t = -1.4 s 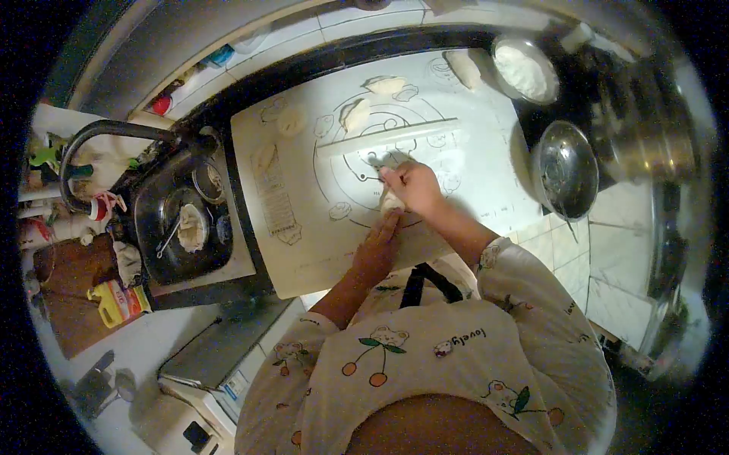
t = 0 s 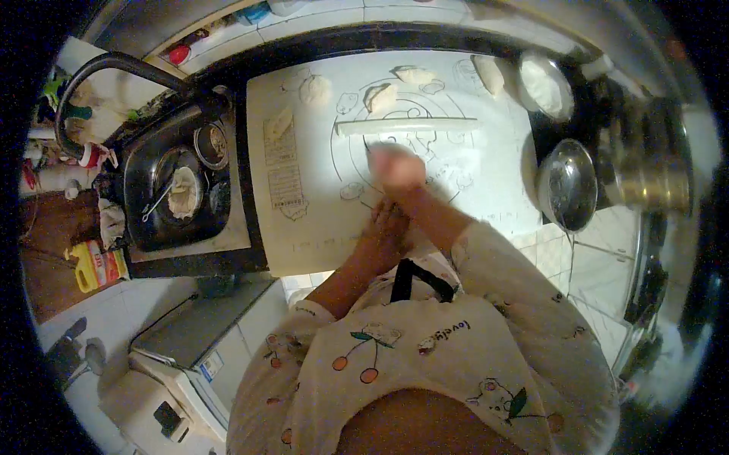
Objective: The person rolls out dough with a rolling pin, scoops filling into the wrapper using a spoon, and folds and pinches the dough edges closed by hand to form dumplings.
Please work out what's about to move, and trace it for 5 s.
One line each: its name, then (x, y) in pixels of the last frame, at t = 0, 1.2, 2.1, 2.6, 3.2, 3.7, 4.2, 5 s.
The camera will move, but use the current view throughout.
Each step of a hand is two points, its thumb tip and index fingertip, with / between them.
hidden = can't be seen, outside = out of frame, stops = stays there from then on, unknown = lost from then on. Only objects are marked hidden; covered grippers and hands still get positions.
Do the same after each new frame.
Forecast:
small white dough ball: hidden (403, 203) hidden hidden (420, 215) hidden hidden hidden
left hand: (410, 243)/(410, 210) (408, 206)/(404, 189) (343, 178)/(386, 145) (345, 176)/(410, 140) (375, 160)/(437, 149) (435, 191)/(429, 153) (436, 195)/(440, 154) (441, 181)/(436, 140)
right hand: (372, 158)/(377, 160) (418, 192)/(416, 169) (391, 240)/(396, 182) (396, 210)/(404, 147) (430, 215)/(429, 191) (443, 200)/(440, 185) (503, 207)/(502, 198) (487, 207)/(486, 197)

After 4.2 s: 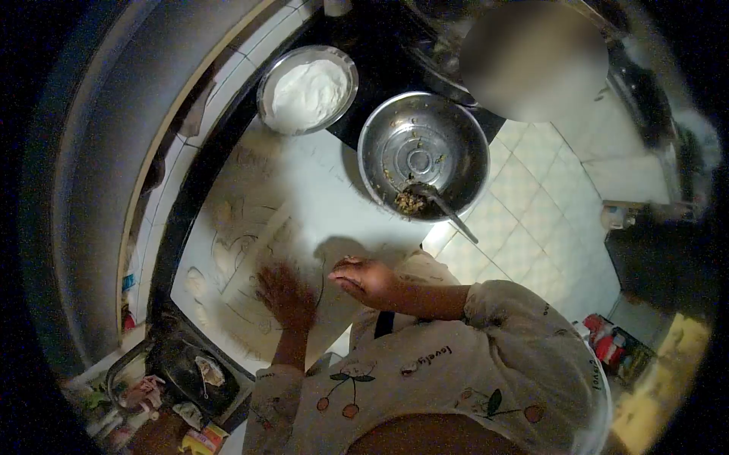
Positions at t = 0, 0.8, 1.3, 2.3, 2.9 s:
white rolling pin: (257, 250) (257, 250) (257, 250) (287, 293) (315, 316)
left hand: (308, 291)/(280, 265) (299, 282)/(268, 258) (247, 307)/(234, 299) (274, 303)/(241, 290) (320, 343)/(286, 329)
right hand: (339, 284)/(332, 276) (322, 300)/(316, 290) (284, 280)/(273, 270) (280, 291)/(255, 265) (321, 327)/(297, 308)

